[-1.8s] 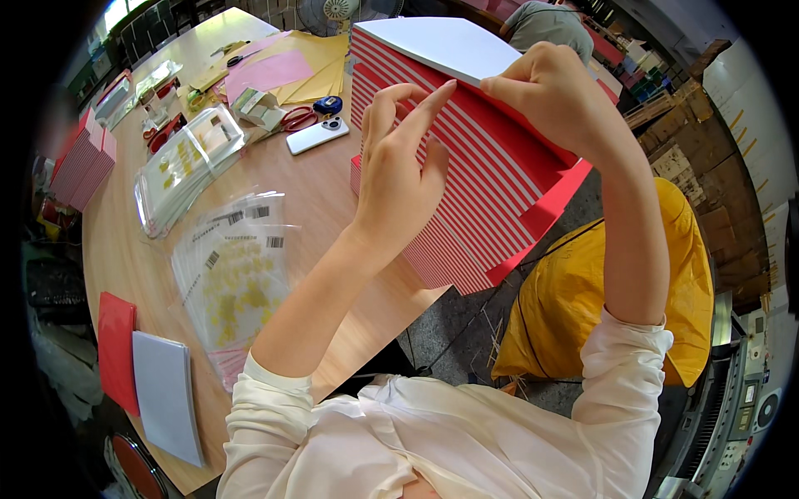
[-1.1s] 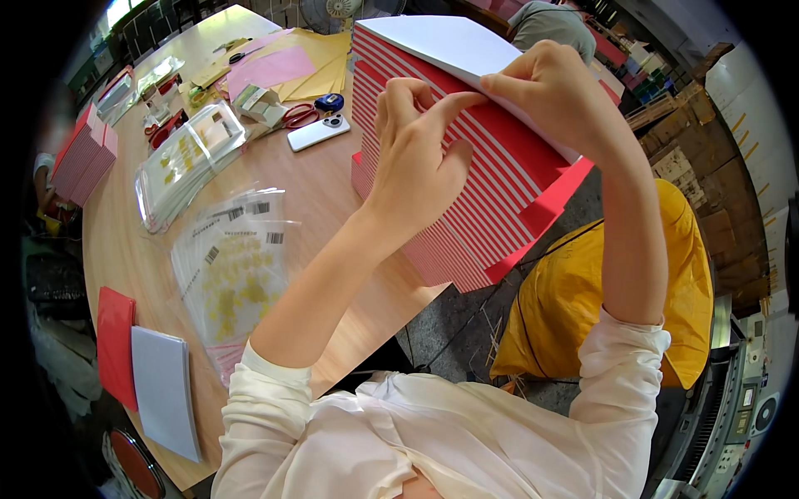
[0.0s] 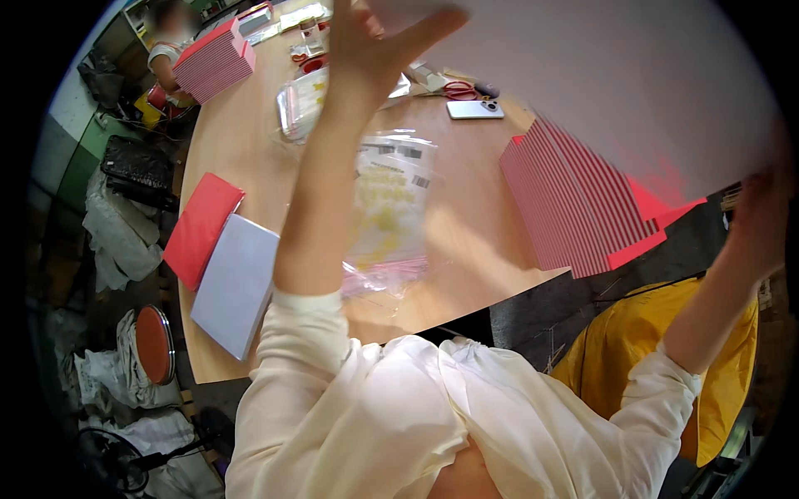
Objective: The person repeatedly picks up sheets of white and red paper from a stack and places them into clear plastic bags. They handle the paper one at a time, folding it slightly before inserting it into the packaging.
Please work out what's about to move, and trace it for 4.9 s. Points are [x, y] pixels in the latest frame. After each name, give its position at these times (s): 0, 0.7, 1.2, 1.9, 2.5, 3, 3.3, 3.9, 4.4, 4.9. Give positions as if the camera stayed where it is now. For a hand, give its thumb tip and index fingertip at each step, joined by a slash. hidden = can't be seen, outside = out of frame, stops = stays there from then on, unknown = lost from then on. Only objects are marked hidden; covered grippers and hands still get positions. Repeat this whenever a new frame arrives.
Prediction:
bundle of white paper sheets: [612, 81] [401, 208] [445, 207] [500, 271] [483, 292] [487, 291] [480, 295] [469, 303] [464, 311] [464, 311]
clear plastic bag with yellow print: [385, 210] [385, 210] [349, 211] [359, 200] [354, 199] [358, 206] stops
left hand: [465, 35]/outside [349, 211]/[334, 191] [357, 224]/[339, 199] [374, 263]/[369, 239] [361, 249]/[364, 224] [363, 243]/[366, 229] [381, 249]/[386, 234] [377, 245]/[383, 235] [385, 251]/[383, 236] [386, 256]/[386, 240]

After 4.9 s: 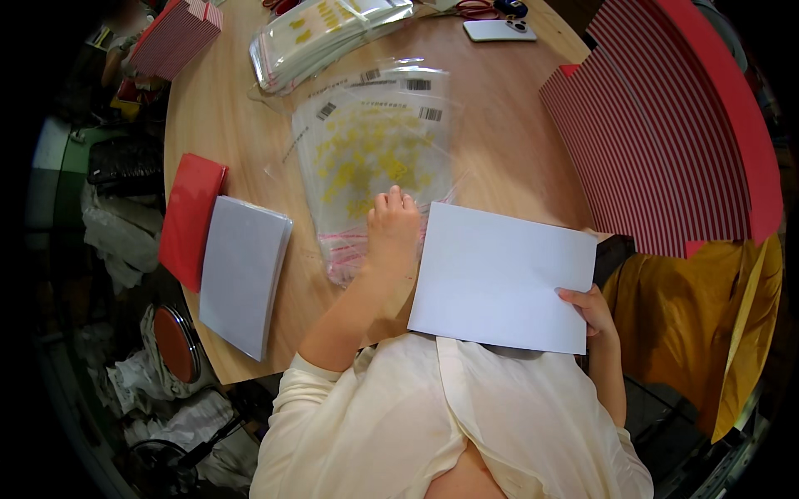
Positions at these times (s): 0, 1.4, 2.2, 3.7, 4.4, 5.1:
bundle of white paper sheets: [502, 278] [494, 243] [490, 245] [489, 240] [483, 235] [485, 226]
clear plastic bag with yellow print: [368, 172] [366, 174] [356, 177] [356, 186] [360, 192] [376, 177]
left hand: [406, 219]/[404, 200] [378, 247]/[374, 241] [378, 264]/[370, 253] [388, 268]/[369, 250] [434, 202]/[428, 161] [441, 197]/[433, 147]
right hand: [560, 291]/[557, 276] [548, 276]/[548, 264] [545, 276]/[546, 262] [543, 277]/[545, 265] [541, 261]/[537, 256] [538, 253]/[534, 248]

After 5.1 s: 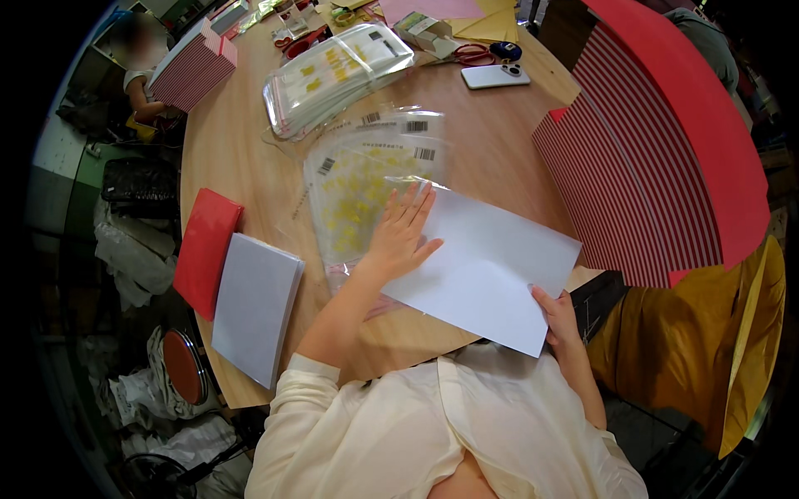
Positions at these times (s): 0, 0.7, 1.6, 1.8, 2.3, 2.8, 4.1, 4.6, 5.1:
bundle of white paper sheets: [483, 266] [485, 259] [393, 152] [395, 174] [363, 184] [356, 179] [406, 224] stops
clear plastic bag with yellow print: [381, 222] [403, 231] [372, 169] [381, 187] [363, 184] [356, 179] [407, 227] stops
left hand: [440, 240]/[433, 193] [445, 291]/[437, 236] [364, 230]/[353, 218] [336, 212]/[320, 183] [300, 155]/[298, 144] [289, 144]/[283, 147] [366, 308]/[360, 305] [380, 315]/[363, 304] [381, 322]/[366, 308]
right hand: [534, 288]/[530, 284] [539, 277]/[535, 270] [453, 189]/[446, 121] [441, 173]/[432, 128] [425, 128]/[415, 65] [422, 120]/[403, 102] [467, 286]/[457, 279] [441, 318]/[432, 304] [387, 321]/[392, 314]

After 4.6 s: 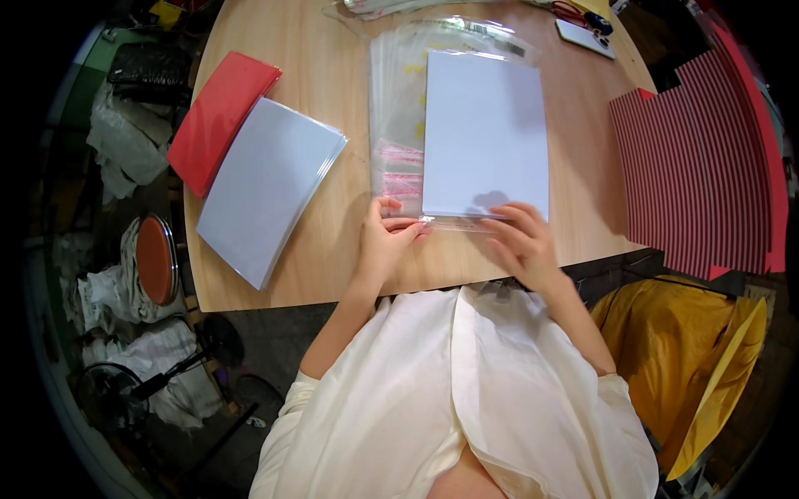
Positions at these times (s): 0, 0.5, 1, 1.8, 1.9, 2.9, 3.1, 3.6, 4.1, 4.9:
bundle of white paper sheets: [484, 132] [485, 135] [490, 140] [488, 144] [488, 145] [480, 140] [483, 139] [483, 134] [497, 127] [270, 185]
clear plastic bag with yellow print: [484, 137] [484, 140] [490, 143] [487, 147] [487, 147] [480, 140] [483, 139] [483, 134] [497, 127] [270, 185]
left hand: [420, 222]/[401, 207] [419, 230]/[407, 210] [426, 218]/[429, 216] [422, 224]/[421, 220] [422, 225]/[420, 221] [421, 216]/[409, 215] [411, 204]/[391, 179] [449, 184]/[422, 150] [467, 138]/[455, 108] [225, 198]/[213, 183]
right hand: [494, 240]/[492, 222] [428, 230]/[436, 224] [508, 257]/[511, 248] [549, 255]/[559, 242] [545, 250]/[554, 238] [540, 222]/[547, 224] [542, 219]/[557, 211] [499, 228]/[517, 186] [556, 157]/[572, 138] [319, 159]/[328, 167]

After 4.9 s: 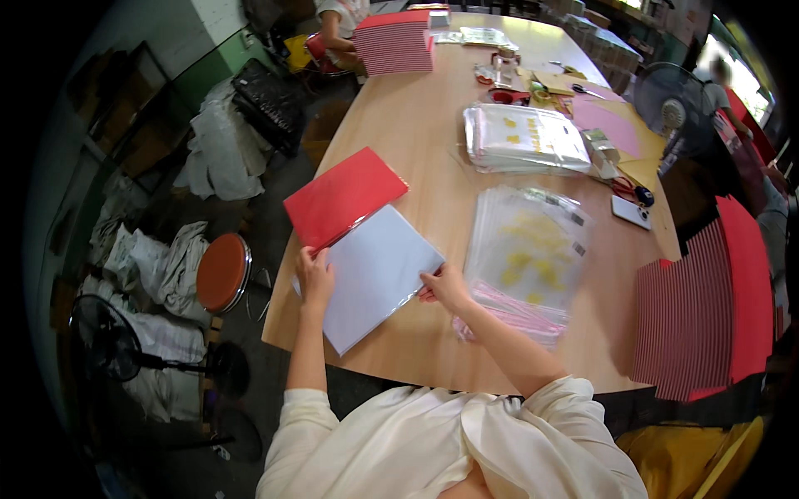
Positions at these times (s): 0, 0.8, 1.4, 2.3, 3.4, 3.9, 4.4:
bundle of red paper sheets: [749, 287] [755, 283] [756, 261] [757, 256] [756, 257] [758, 254] [772, 232]
left hand: [328, 265]/[323, 248] [654, 303]/[675, 275] [715, 276]/[732, 255] [720, 291]/[743, 269] [723, 293]/[743, 277] [735, 304]/[746, 283] [736, 238]/[715, 160]
right hand: [421, 272]/[424, 281] [727, 283]/[742, 265] [746, 296]/[755, 278] [758, 285]/[757, 296] [758, 283]/[757, 293] [755, 298]/[757, 287] unknown

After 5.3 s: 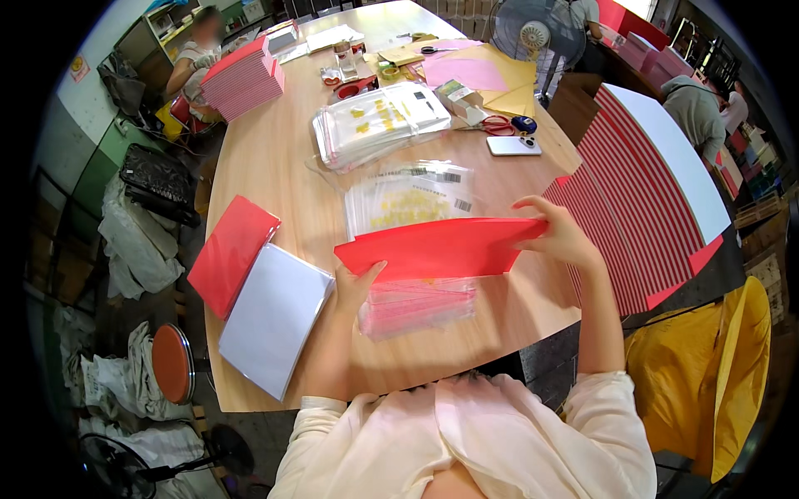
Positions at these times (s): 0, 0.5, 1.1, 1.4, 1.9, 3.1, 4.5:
bundle of red paper sheets: [439, 247] [437, 260] [483, 245] [534, 265] [527, 309] [486, 303] [480, 301]
clear plastic bag with yellow print: [409, 212] [409, 212] [397, 243] [399, 247] [388, 249] [397, 246] [394, 244]
left hand: [382, 263]/[375, 248] [392, 275]/[376, 248] [396, 280]/[399, 256] [409, 287]/[409, 266] [412, 279]/[400, 266] [401, 293]/[402, 286] [387, 300]/[379, 294]
right hand: [520, 241]/[515, 205] [487, 271]/[486, 242] [540, 268]/[540, 257] [576, 315]/[589, 298] [566, 343]/[573, 327] [537, 320]/[534, 308] [519, 339]/[521, 324]

